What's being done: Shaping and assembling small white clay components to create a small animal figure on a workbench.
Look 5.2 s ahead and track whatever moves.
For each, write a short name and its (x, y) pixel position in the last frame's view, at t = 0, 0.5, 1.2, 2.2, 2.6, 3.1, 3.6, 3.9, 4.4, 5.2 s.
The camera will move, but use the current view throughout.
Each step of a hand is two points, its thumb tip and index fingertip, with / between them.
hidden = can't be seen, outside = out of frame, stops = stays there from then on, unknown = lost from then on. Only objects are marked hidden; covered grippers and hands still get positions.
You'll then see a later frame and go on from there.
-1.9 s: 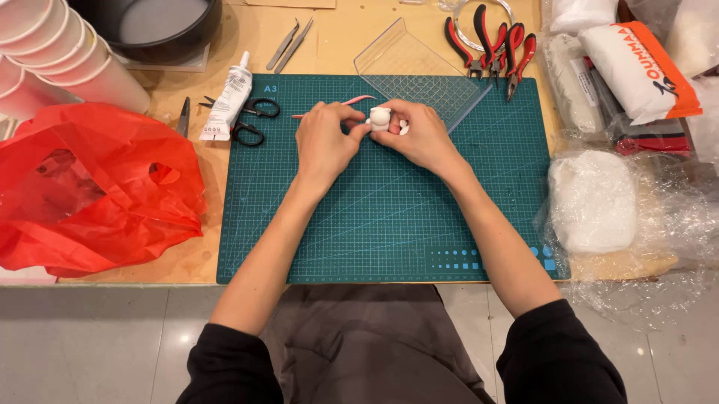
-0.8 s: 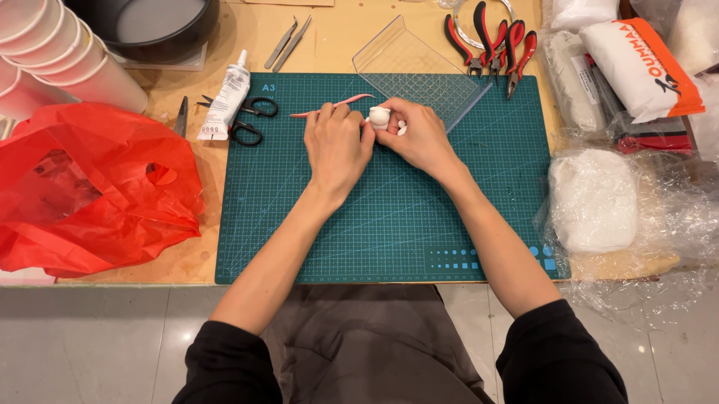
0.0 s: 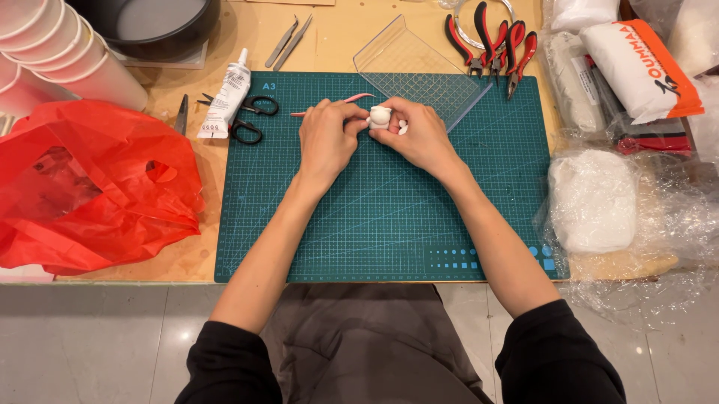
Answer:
white clay animal figure: (380, 117) (386, 108) (390, 121) (392, 112) stops
small lump of white clay: (402, 127) (414, 118) hidden (423, 124) stops
left hand: (364, 121)/(365, 116) (362, 114)/(367, 97) (377, 122)/(382, 111) (376, 114)/(378, 104) (375, 115)/(377, 107) (376, 115)/(376, 103) (376, 115)/(377, 98) (375, 114)/(375, 102) stops
right hand: (372, 135)/(381, 120) (379, 119)/(377, 111) (393, 126)/(383, 129) (386, 125)/(384, 116) (384, 130)/(383, 118) (384, 129)/(384, 116) (385, 125)/(385, 113) (383, 126)/(387, 108) (381, 127)/(384, 95) (380, 133)/(385, 105)

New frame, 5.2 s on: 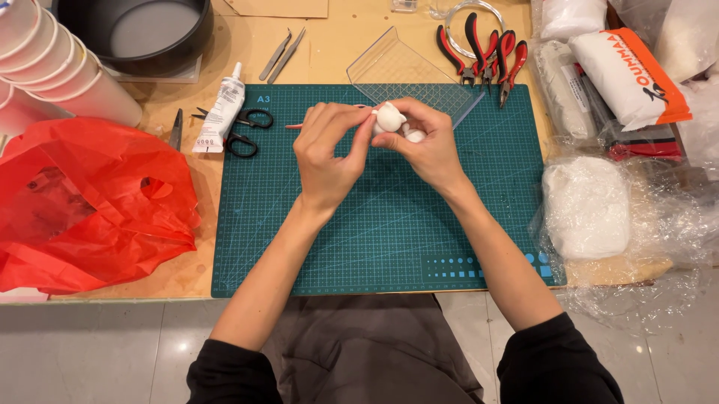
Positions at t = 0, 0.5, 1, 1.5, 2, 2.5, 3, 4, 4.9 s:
small lump of white clay: (415, 135) (418, 133) (420, 132) (420, 126) (408, 124) (407, 126) (431, 122) (416, 204) (420, 224)
left hand: (371, 119)/(366, 111) (371, 117)/(375, 108) (373, 119)/(376, 107) (352, 100)/(357, 91) (359, 121)/(362, 112) (363, 125)/(361, 116) (403, 122)/(410, 104) (391, 172)/(398, 164) (410, 212)/(403, 203)
right hand: (374, 139)/(379, 113) (380, 136)/(382, 114) (382, 136)/(382, 114) (379, 135)/(382, 114) (372, 133)/(383, 114) (370, 136)/(380, 107) (442, 77)/(412, 56) (410, 174)/(390, 187) (413, 195)/(401, 209)

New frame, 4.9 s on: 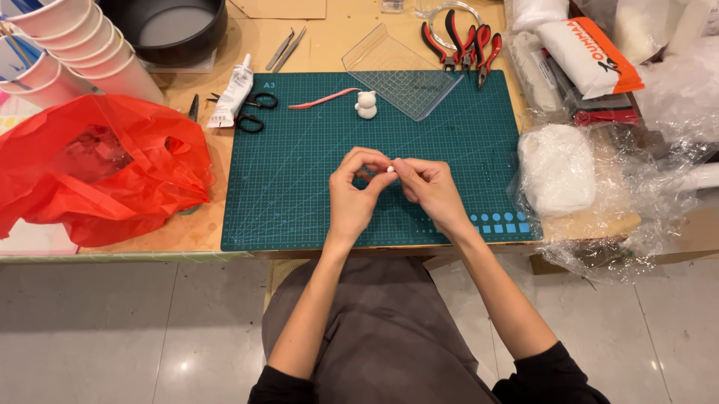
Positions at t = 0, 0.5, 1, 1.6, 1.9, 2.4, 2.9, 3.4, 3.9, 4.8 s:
small lump of white clay: (404, 184) (407, 193) (410, 187) (411, 189) (411, 190) (421, 167) (443, 142) (443, 142) (443, 142) hidden
tiny white clay piece: (391, 169) (390, 173) (405, 187) (389, 172) (381, 165) (370, 174) (375, 164) (397, 153) (399, 133) (400, 105)
left hand: (395, 174)/(389, 166) (393, 177)/(391, 168) (408, 190)/(410, 175) (367, 153)/(376, 162) (378, 167)/(382, 152) (377, 172)/(377, 171) (369, 164)/(376, 163) (378, 162)/(395, 166) (349, 44)/(356, 45) (376, 87)/(379, 75)
right hand: (399, 161)/(389, 177) (416, 151)/(375, 168) (417, 147)/(389, 145) (400, 166)/(386, 154) (403, 163)/(388, 162) (413, 174)/(405, 147) (393, 172)/(390, 147) (396, 156)/(396, 148) (401, 78)/(394, 77) (406, 98)/(398, 109)

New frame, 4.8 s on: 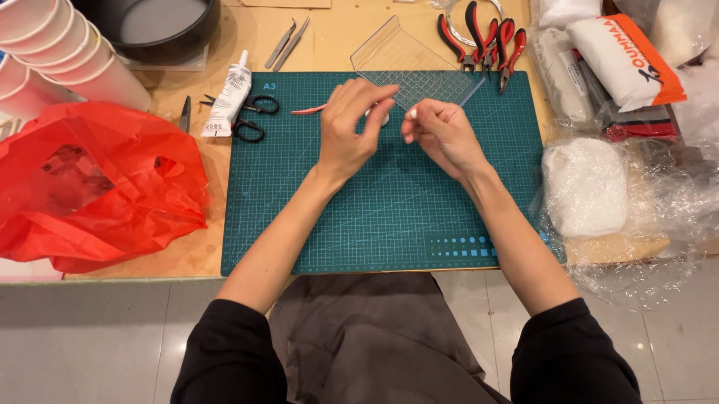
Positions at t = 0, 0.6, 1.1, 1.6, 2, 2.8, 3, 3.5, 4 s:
tiny white clay piece: (413, 113) (407, 119) hidden hidden hidden (449, 132) hidden hidden hidden
left hand: (389, 101)/(393, 88) (405, 126)/(409, 106) (397, 113)/(391, 119) (437, 153)/(446, 132) (448, 161)/(457, 134) (441, 148)/(450, 128) (447, 156)/(459, 135) (448, 162)/(458, 143) (452, 158)/(464, 138)
right hand: (420, 106)/(411, 118) (417, 107)/(405, 121) (445, 88)/(406, 114) (509, 80)/(432, 55) (531, 81)/(453, 47) (525, 80)/(436, 57) (526, 83)/(440, 58) (546, 83)/(468, 43) (546, 84)/(469, 40)

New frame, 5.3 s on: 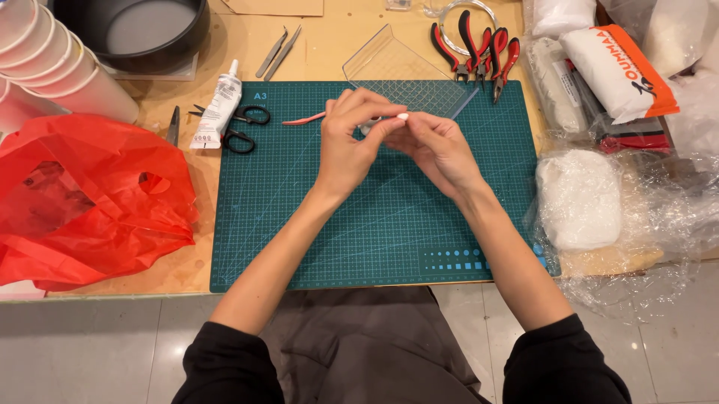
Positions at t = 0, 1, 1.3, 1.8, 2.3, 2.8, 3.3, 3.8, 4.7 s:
white clay animal figure: (366, 128) hidden hidden hidden hidden (369, 122) (382, 108) (381, 119) (378, 123)
tiny white clay piece: (402, 116) (400, 122) (400, 125) (400, 126) (400, 128) (353, 91) (361, 97) (380, 117) (385, 129)
left hand: (402, 122)/(402, 110) (394, 123)/(398, 118) (393, 124)/(398, 120) (394, 127)/(396, 121) (392, 127)/(397, 126) (345, 93)/(350, 89) (354, 98)/(357, 92) (373, 118)/(374, 110) (376, 129)/(379, 121)
right hand: (416, 119)/(394, 119) (411, 120)/(392, 123) (409, 122)/(390, 127) (409, 127)/(394, 129) (405, 129)/(394, 133) (367, 143)/(377, 101) (376, 118)/(372, 108) (382, 132)/(367, 116) (378, 138)/(368, 129)

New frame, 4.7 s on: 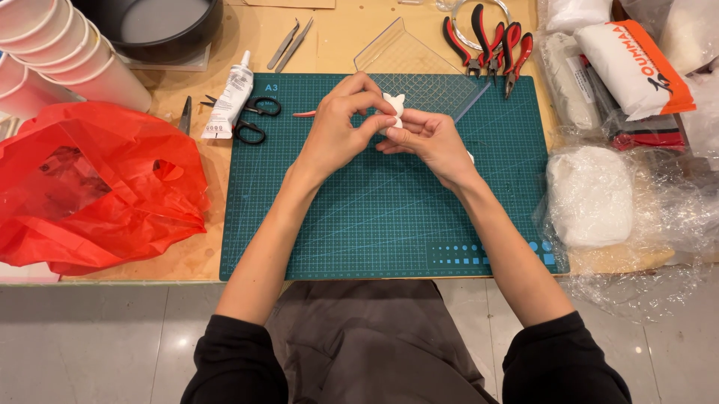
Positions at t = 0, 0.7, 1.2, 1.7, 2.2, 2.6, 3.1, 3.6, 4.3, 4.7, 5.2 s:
white clay animal figure: (392, 112) (392, 113) (393, 115) (395, 117) (396, 117) (396, 117) (401, 111) (394, 115) (393, 112) (396, 108) (404, 98)
left hand: (389, 119)/(392, 111) (390, 118)/(394, 110) (391, 122)/(398, 113) (393, 116)/(391, 99) (396, 116)/(391, 101) (398, 120)/(390, 98) (396, 117)/(392, 104) (392, 118)/(394, 111) (388, 117)/(393, 110) (392, 113)/(397, 101) (405, 121)/(394, 83)
right hand: (391, 129)/(380, 120) (406, 115)/(381, 116) (406, 118)/(383, 119) (409, 118)/(387, 122) (410, 118)/(386, 119) (410, 119)/(384, 120) (421, 106)/(395, 112) (411, 113)/(386, 116) (411, 112)/(387, 113) (414, 110)/(390, 107) (424, 105)/(400, 92)

